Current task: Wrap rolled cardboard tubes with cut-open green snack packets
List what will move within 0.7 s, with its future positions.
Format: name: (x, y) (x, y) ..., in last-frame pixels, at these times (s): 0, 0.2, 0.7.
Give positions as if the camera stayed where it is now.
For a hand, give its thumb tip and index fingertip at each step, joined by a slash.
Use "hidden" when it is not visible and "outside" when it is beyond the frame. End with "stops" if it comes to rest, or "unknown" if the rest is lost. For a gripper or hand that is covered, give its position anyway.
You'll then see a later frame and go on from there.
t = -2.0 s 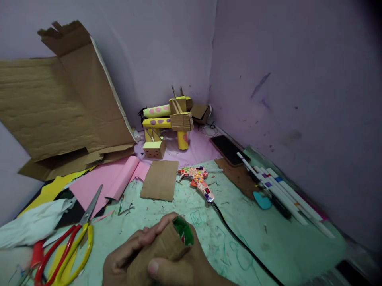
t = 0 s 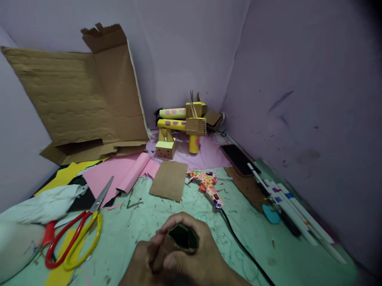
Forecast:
left hand: (180, 259)/(180, 248) (182, 266)/(184, 246) (143, 256)/(161, 234)
right hand: (159, 271)/(163, 229) (170, 269)/(166, 236) (194, 217)/(201, 246)

